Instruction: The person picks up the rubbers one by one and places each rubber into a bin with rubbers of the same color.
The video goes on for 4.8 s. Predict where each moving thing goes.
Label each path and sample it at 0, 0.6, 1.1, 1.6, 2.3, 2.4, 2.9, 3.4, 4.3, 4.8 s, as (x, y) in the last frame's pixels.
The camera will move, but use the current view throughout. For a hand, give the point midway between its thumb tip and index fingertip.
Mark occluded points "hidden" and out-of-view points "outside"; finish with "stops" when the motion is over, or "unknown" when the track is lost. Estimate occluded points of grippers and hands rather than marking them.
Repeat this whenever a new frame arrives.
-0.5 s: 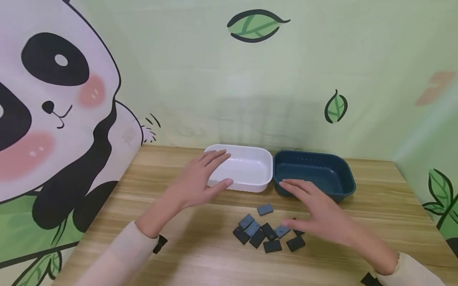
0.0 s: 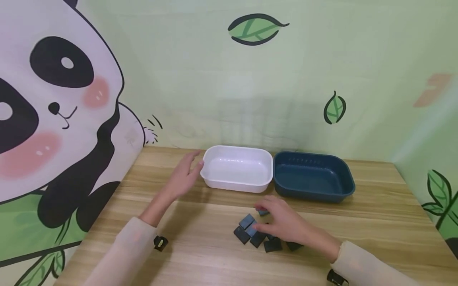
blue-grey rubber: (247, 222) (246, 221) (243, 222) (241, 221) (239, 222) (239, 222) (240, 221) (240, 221) (230, 183) (228, 162)
left hand: (202, 155) (202, 162) stops
right hand: (249, 211) (243, 216) (240, 216) (237, 216) (234, 216) (234, 216) (236, 215) (236, 214) (228, 180) (226, 161)

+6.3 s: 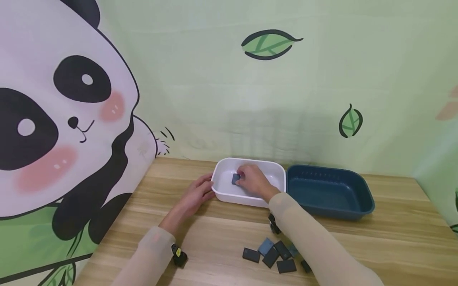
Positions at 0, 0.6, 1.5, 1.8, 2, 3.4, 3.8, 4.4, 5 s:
blue-grey rubber: (279, 228) (279, 228) (279, 228) (279, 228) (279, 228) (269, 229) stops
right hand: (234, 175) (233, 176) (257, 201) (273, 216) (275, 220) (265, 219) stops

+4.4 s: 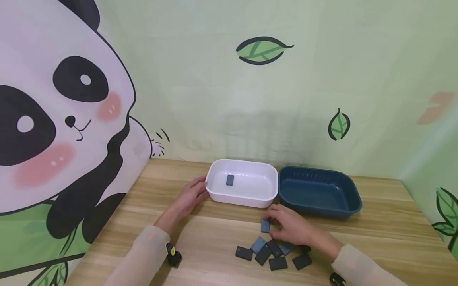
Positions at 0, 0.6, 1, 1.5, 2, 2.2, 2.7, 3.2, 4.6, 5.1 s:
blue-grey rubber: (265, 226) (264, 226) (264, 226) (264, 225) (253, 200) (252, 188) (244, 179) stops
right hand: (260, 218) (260, 219) (260, 219) (258, 218) (250, 196) (248, 184) (241, 176) (239, 177) (248, 190) (256, 224)

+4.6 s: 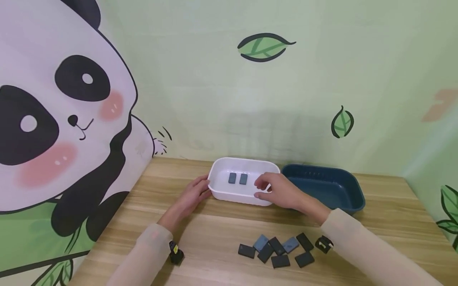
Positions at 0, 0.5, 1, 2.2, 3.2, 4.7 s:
blue-grey rubber: (260, 243) (260, 243) (260, 242) (256, 241) (240, 204) (230, 187)
right hand: (250, 188) (258, 223) (257, 234) (249, 235) (237, 199) (227, 184)

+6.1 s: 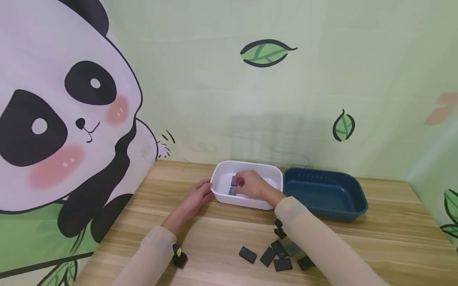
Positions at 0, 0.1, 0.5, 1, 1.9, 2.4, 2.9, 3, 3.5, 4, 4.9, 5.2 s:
blue-grey rubber: (293, 249) (293, 249) (293, 249) (293, 249) (293, 247) (294, 246) (294, 246) (295, 246) (290, 241) (276, 214) (247, 188) (244, 190)
right hand: (231, 183) (233, 183) (246, 191) (270, 220) (285, 239) (280, 238) (285, 240) (286, 239) (282, 233) (271, 209) (244, 185) (242, 186)

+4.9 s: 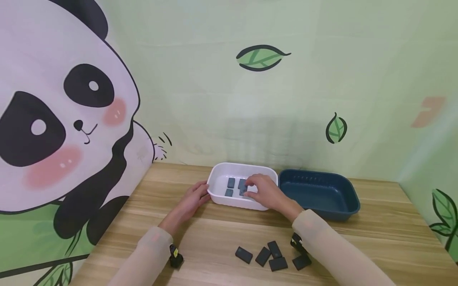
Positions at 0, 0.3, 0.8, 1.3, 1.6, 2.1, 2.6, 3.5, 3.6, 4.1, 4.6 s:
left hand: (208, 180) (208, 180) (209, 180) (209, 180) (209, 180) (208, 180) (209, 180) (208, 175) (207, 171) (236, 178) (251, 226)
right hand: (240, 186) (238, 187) (237, 189) (238, 190) (238, 190) (237, 190) (236, 186) (254, 178) (260, 177) (294, 181) (332, 179)

